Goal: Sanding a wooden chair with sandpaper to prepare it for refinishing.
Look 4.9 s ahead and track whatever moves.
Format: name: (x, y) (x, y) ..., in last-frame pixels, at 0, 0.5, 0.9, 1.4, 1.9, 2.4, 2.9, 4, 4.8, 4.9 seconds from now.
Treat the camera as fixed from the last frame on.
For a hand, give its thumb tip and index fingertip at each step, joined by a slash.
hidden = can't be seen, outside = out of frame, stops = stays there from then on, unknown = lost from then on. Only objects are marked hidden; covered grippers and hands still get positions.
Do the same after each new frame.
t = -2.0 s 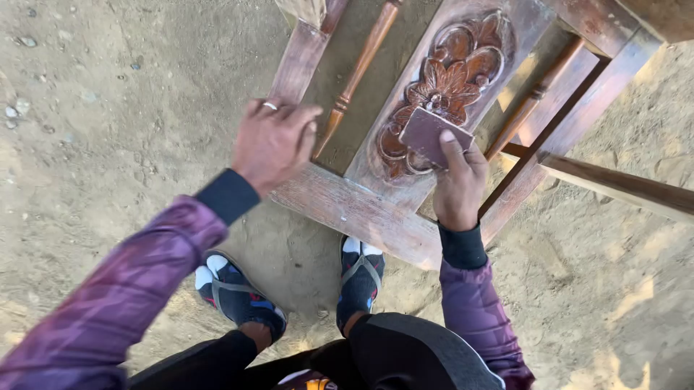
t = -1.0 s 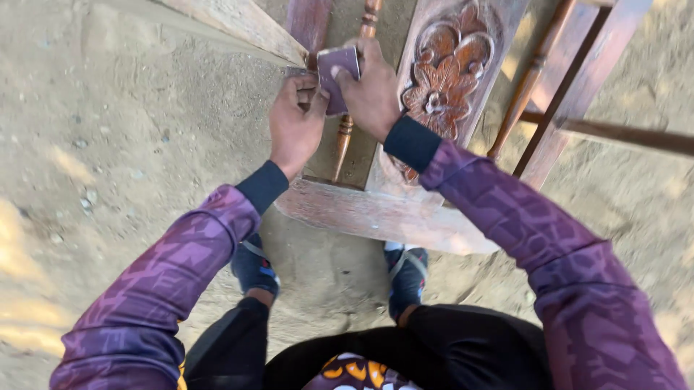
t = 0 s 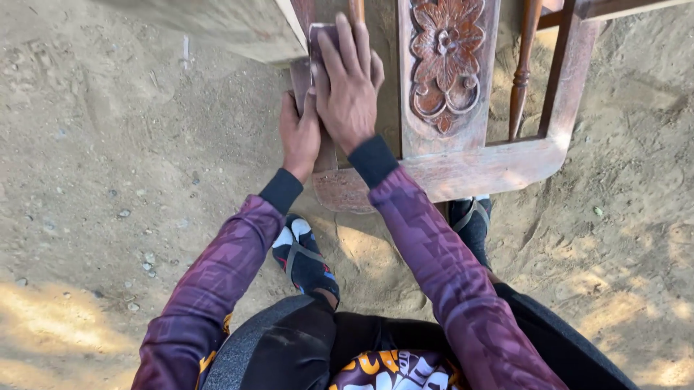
maroon sandpaper piece: (325, 49) (329, 47) (327, 49) (326, 35) (326, 15) (326, 43) (324, 36) (325, 29) (327, 83) (331, 88)
left hand: (310, 94)/(313, 101) (307, 96)/(316, 87) (297, 96)/(316, 92) (289, 95)/(304, 84) (294, 100)/(310, 90) (296, 97)/(312, 98) (291, 95)/(309, 106) (286, 100)/(305, 85) (283, 99)/(308, 109) (286, 99)/(311, 88)
right hand: (316, 69)/(321, 33) (312, 90)/(316, 45) (312, 93)/(315, 43) (307, 88)/(312, 34) (310, 74)/(306, 11) (307, 88)/(312, 38) (300, 91)/(312, 33) (292, 77)/(309, 21) (301, 116)/(312, 66) (311, 112)/(318, 69)

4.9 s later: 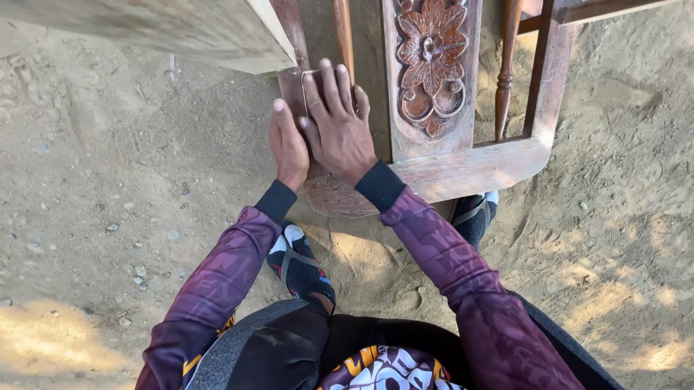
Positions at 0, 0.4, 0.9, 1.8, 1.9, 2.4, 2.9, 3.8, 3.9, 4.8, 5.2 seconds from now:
maroon sandpaper piece: (323, 95) (322, 106) (321, 105) (272, 140) (276, 138) (303, 146) (319, 118) (318, 58) (318, 55) (310, 54) (307, 37)
left hand: (279, 109)/(303, 96) (263, 105)/(297, 95) (329, 119)/(286, 88) (246, 135)/(239, 132) (252, 135)/(247, 131) (187, 120)/(203, 121) (239, 125)/(241, 128) (292, 79)/(294, 76) (289, 80)/(295, 82) (285, 82)/(290, 83) (290, 85)/(294, 85)
right hand: (303, 120)/(309, 77) (339, 99)/(357, 58) (369, 97)/(367, 85) (292, 151)/(301, 158) (299, 151)/(306, 154) (330, 154)/(331, 154) (344, 125)/(353, 131) (314, 55)/(325, 61) (310, 50)/(331, 63) (308, 53)/(323, 62) (309, 39)/(318, 30)

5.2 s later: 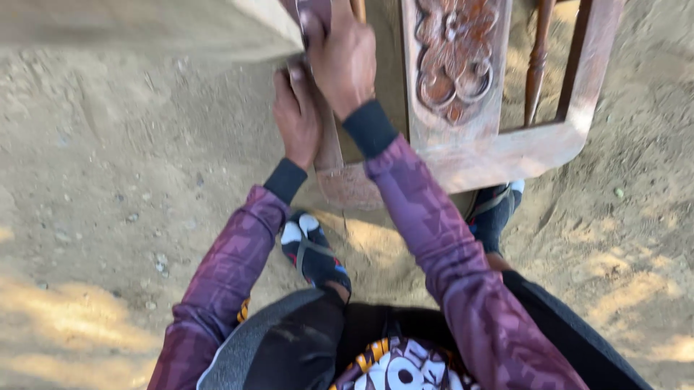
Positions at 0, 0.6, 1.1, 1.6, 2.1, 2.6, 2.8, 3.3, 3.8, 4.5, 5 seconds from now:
maroon sandpaper piece: (314, 22) (316, 34) (312, 35) (319, 45) (318, 39) (317, 44) (311, 49) (316, 40) (317, 55) (313, 34) (317, 46)
left hand: (298, 75)/(302, 73) (299, 79)/(299, 74) (297, 80)/(300, 79) (299, 82)/(299, 80) (299, 81)/(301, 80) (299, 78)/(300, 78) (302, 82)/(304, 82) (301, 85)/(301, 88) (296, 80)/(298, 89) (301, 85)/(297, 78) (298, 78)/(299, 81)
right hand: (316, 24)/(325, 13) (313, 32)/(319, 18) (315, 29)/(321, 36) (316, 42)/(326, 29) (315, 39)/(319, 36) (316, 47)/(322, 39) (320, 30)/(327, 37) (315, 33)/(322, 36) (313, 54)/(328, 53) (316, 26)/(321, 28) (314, 50)/(325, 47)

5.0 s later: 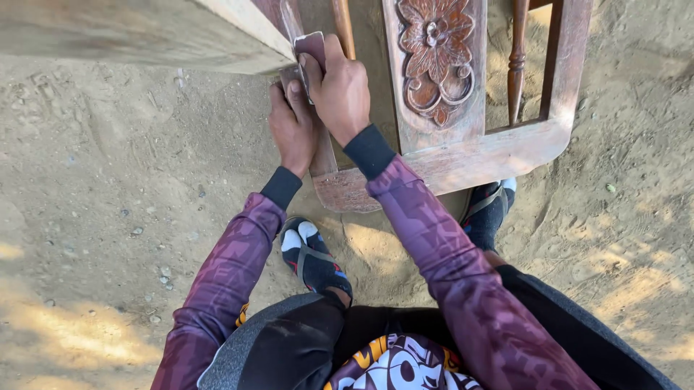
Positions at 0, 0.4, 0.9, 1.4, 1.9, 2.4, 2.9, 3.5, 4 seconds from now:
maroon sandpaper piece: (310, 56) (304, 43) (312, 57) (307, 34) (305, 35) (334, 14) (403, 70) (369, 30) (272, 8)
left hand: (294, 87)/(295, 90) (299, 91)/(299, 85) (297, 87)/(296, 93) (301, 88)/(291, 77) (298, 91)/(294, 89) (292, 84)/(297, 89) (329, 74)/(305, 66) (314, 74)/(290, 64) (236, 26)/(214, 24)
right hand: (308, 60)/(317, 57) (311, 34)/(314, 29) (310, 59)/(321, 58) (312, 33)/(313, 28) (307, 34)/(310, 15) outside (400, 62)/(399, 59) (369, 28)/(375, 2) (286, 10)/outside

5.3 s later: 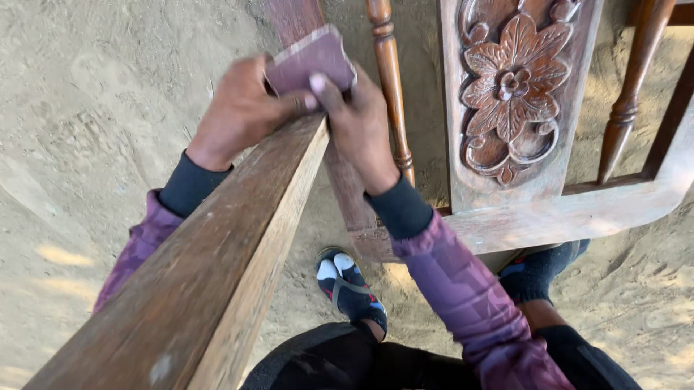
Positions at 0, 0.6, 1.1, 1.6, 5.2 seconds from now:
maroon sandpaper piece: (311, 65) (301, 39) (312, 77) (302, 70) (295, 45)
left hand: (320, 107)/(288, 90) (303, 63)/(276, 22) (314, 105)/(282, 103) (302, 97)/(290, 79) unknown
right hand: (316, 83)/(318, 68) (316, 53)/(316, 37) (322, 93)/(318, 85) (339, 114)/(309, 73) (307, 162)/(303, 51)

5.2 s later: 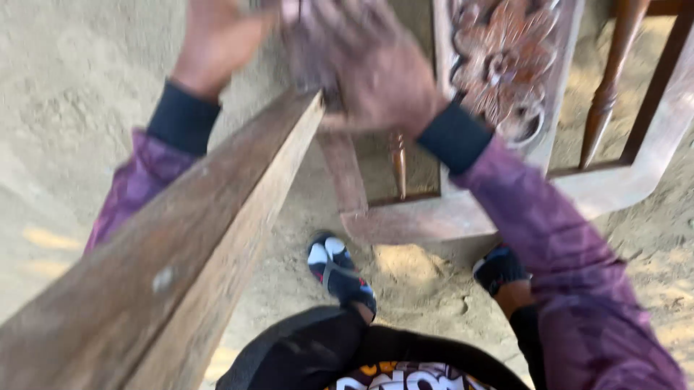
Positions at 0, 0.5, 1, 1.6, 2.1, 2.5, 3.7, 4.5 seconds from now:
maroon sandpaper piece: (298, 15) (302, 26) (305, 35) (314, 49) (306, 32) (294, 16) hidden outside
right hand: (307, 136)/(306, 23) (320, 135)/(303, 13) (349, 97)/(321, 64) (349, 99)/(290, 25) (330, 41)/(284, 8) (352, 35)/(286, 35) unknown

